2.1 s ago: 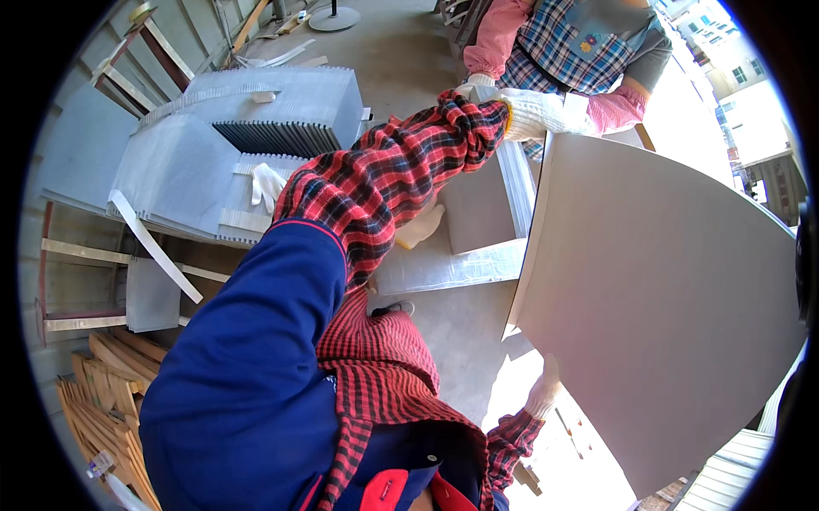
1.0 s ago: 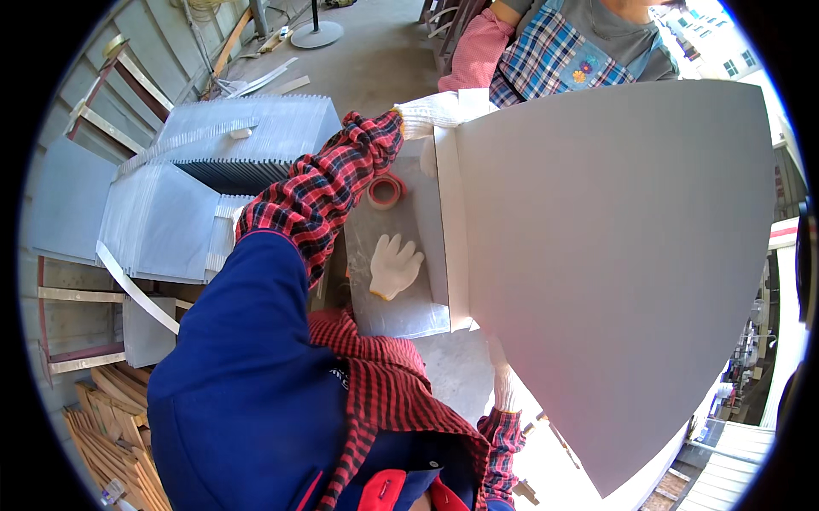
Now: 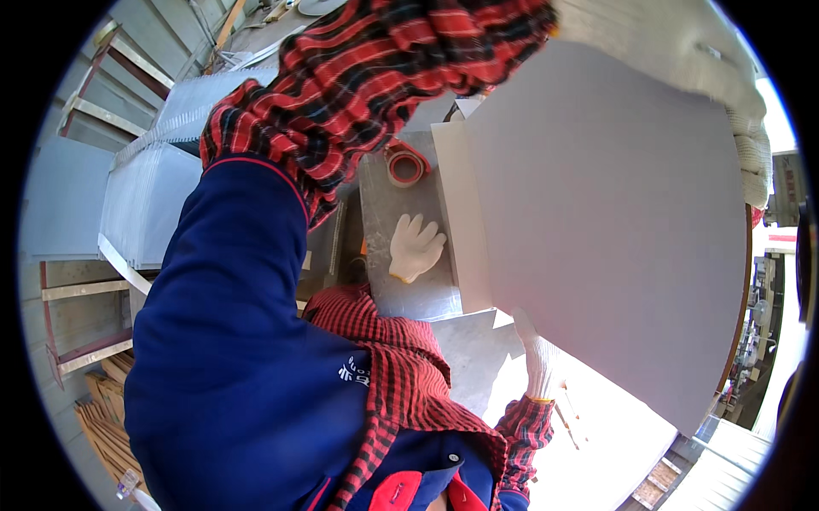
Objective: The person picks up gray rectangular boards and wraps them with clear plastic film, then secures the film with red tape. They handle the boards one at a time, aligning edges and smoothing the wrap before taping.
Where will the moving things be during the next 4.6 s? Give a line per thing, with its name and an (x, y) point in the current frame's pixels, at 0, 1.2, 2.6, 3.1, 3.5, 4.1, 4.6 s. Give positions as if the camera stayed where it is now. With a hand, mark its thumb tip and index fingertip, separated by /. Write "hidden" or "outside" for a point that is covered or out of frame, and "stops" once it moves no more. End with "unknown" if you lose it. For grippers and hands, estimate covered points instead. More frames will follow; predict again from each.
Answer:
white cardboard box: (595, 224) (571, 219) (532, 214) (519, 205) (507, 202) (507, 228) (499, 229)
left hand: (751, 90)/(735, 78) (634, 81)/(659, 71) (411, 181)/(425, 160) (410, 235)/(426, 222) (404, 277)/(412, 263) (544, 166)/(571, 161) (544, 161)/(570, 159)
right hand: (515, 309)/(531, 307) (523, 310)/(538, 294) (609, 329)/(597, 333) (591, 303)/(580, 307) (563, 298)/(559, 301) (544, 285)/(544, 284) (604, 347)/(621, 309)

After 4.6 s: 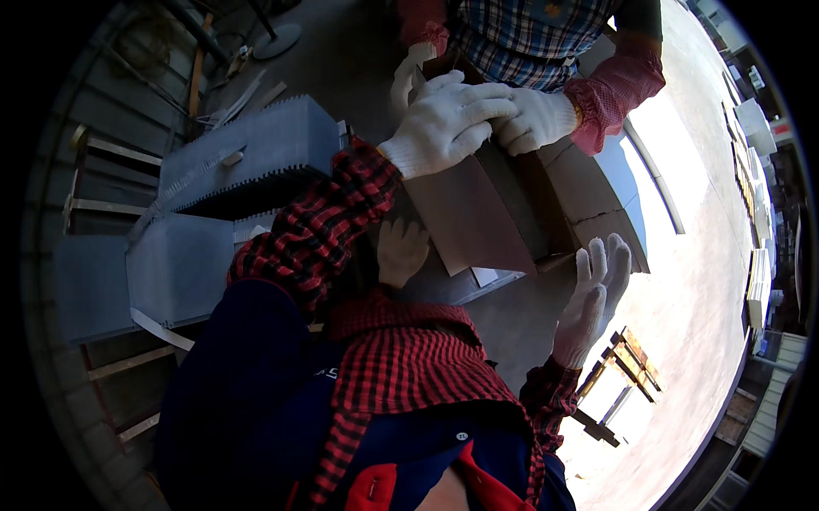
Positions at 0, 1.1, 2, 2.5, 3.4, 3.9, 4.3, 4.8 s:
white cardboard box: (473, 198) (489, 197) (484, 209) (485, 207) (435, 151) stops
red tape dispenser: (364, 152) (364, 152) (364, 152) (364, 152) (361, 159) (324, 191) (363, 205) (368, 173)
left hand: (485, 119)/(509, 108) (483, 174)/(486, 139) (499, 214)/(529, 202) (521, 215)/(538, 205) (316, 216)/(318, 200) (319, 173)/(351, 220) (422, 162)/(456, 185) (407, 143)/(447, 167)
right hand: (603, 288)/(622, 244) (560, 244)/(564, 214) (489, 277)/(493, 270) (431, 289)/(437, 284) (390, 174)/(406, 169) (421, 223)/(422, 194) (507, 270)/(504, 220) (515, 245)/(517, 194)

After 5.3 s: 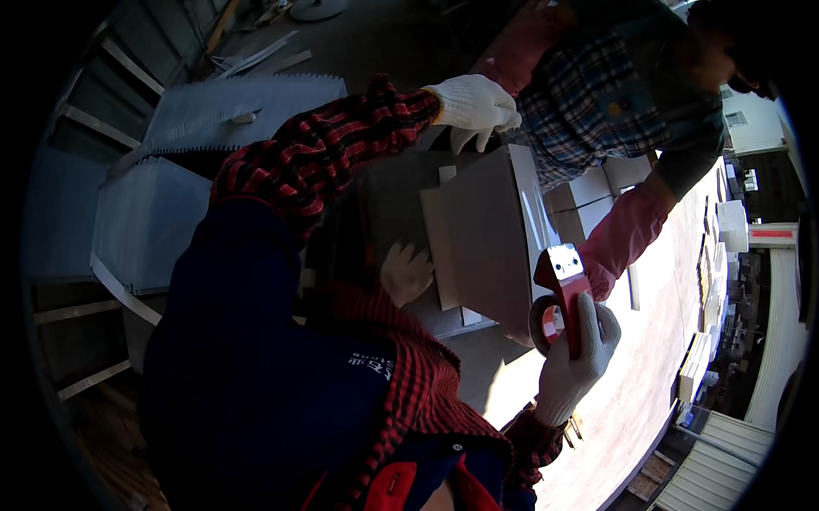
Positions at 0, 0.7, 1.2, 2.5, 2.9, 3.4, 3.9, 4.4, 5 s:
white cardboard box: (493, 243) (493, 243) (493, 243) (507, 278) (500, 267) (504, 253) (494, 247) (499, 238) (513, 237)
red tape dispenser: (561, 300) (550, 260) (544, 259) (533, 403) (531, 360) (435, 343) (424, 330) (414, 317) (414, 317)
left hand: (508, 118)/(494, 127) (455, 169)/(458, 157) (393, 257)/(400, 260) (518, 336)/(551, 303) (532, 316)/(553, 304) (512, 313)/(535, 316) (507, 315)/(521, 306) (476, 296)/(488, 318) (462, 283)/(465, 276)
right hand: (567, 328)/(582, 303) (543, 301)/(562, 274) (546, 311)/(557, 273) (519, 392)/(530, 376) (511, 365)/(517, 352) (437, 334)/(434, 315) (515, 334)/(521, 319) (525, 280)/(564, 238) (568, 259)/(566, 238)

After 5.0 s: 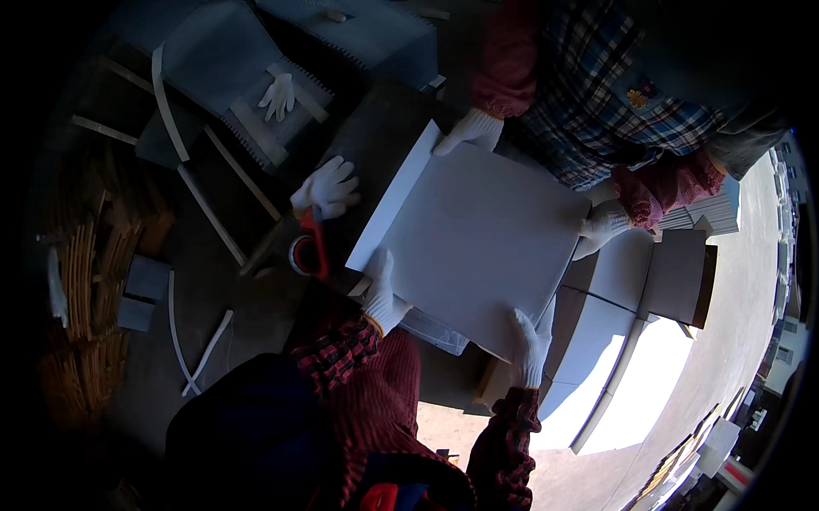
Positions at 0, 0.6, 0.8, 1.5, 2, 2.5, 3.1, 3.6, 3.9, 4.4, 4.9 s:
white cardboard box: (476, 245) (440, 192) (433, 200) (447, 214) (467, 246) (465, 231) (446, 222) (433, 215) (440, 212) (446, 204) (428, 230)
bundle of gray boards: hidden (443, 197) (437, 203) (450, 219) hidden hidden hidden hidden hidden hidden hidden
left hand: (386, 251)/(405, 255) (383, 310)/(375, 275) (410, 326)/(385, 284) (410, 285)/(408, 274) (420, 318)/(459, 284) (462, 221)/(449, 152) (452, 203)/(463, 187) (392, 208)/(415, 177) (429, 267)/(482, 297) (433, 269)/(474, 289) (408, 250)/(450, 265)
right hand: (517, 311)/(540, 294) (417, 285)/(417, 278) (412, 299)/(417, 291) (450, 310)/(444, 305) (461, 297)/(459, 272) (470, 267)/(481, 236) (445, 273)/(496, 245) (393, 273)/(445, 261) (404, 266)/(445, 260) (404, 265)/(436, 259) (308, 268)/(338, 262)

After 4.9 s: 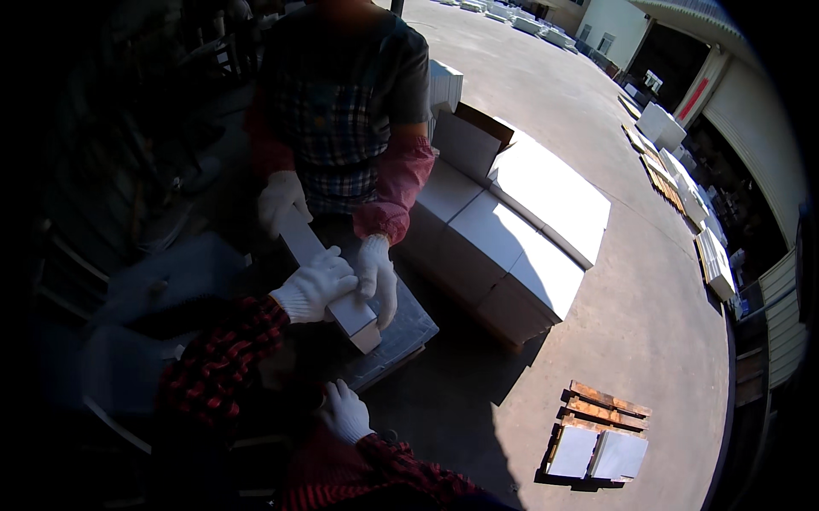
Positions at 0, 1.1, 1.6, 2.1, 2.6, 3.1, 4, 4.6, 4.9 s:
white cardboard box: (322, 278) (328, 268) (292, 275) (292, 275) (292, 275) (292, 275) (292, 275) (292, 275) (312, 289)
red tape dispenser: hidden (329, 410) (291, 291) (265, 272) (270, 307) (295, 280) (293, 285) (289, 286) (324, 359)
left hand: (336, 312)/(356, 287) (356, 325)/(369, 305) (278, 263)/(300, 288) (253, 235)/(283, 256) (274, 259)/(282, 279) (275, 186)/(279, 194) (289, 240)/(280, 214) (267, 258)/(275, 220) (302, 276)/(330, 246)
right hand: (322, 407)/(329, 382) (343, 415)/(349, 392) (328, 299)/(341, 267) (315, 289)/(303, 246) (332, 343)/(322, 294) (350, 309)/(334, 263) (343, 300)/(336, 264) (345, 312)/(330, 266) (372, 380)/(369, 344)

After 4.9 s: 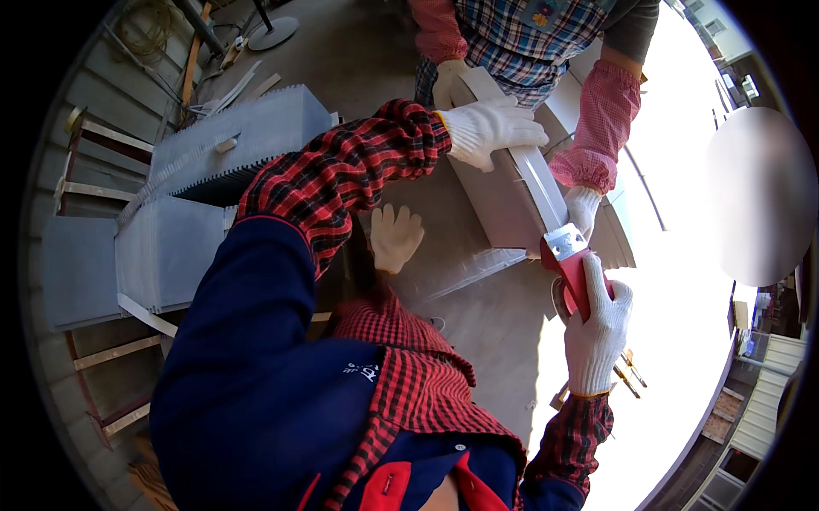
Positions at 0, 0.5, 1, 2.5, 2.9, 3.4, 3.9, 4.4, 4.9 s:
white cardboard box: (505, 179) (506, 168) (508, 171) (496, 155) (509, 158) (508, 158) (521, 157) (508, 169) (504, 176)
red tape dispenser: (569, 271) (578, 322) (557, 284) (447, 249) stops
left hand: (489, 160)/(540, 143) (514, 211)/(563, 185) (556, 244)/(569, 209) (533, 235)/(526, 201) (506, 236)/(498, 229) (476, 225)/(468, 216) (485, 197)/(469, 205) (490, 198)/(473, 207) (489, 200)/(482, 210)
right hand: (569, 291)/(591, 261) (581, 340)/(591, 314) (566, 304)/(568, 274) (535, 190)/(569, 154) (547, 195)/(575, 152) (553, 178)/(578, 145) (578, 167)/(577, 151) (563, 171)/(553, 167) (561, 168)/(548, 166)

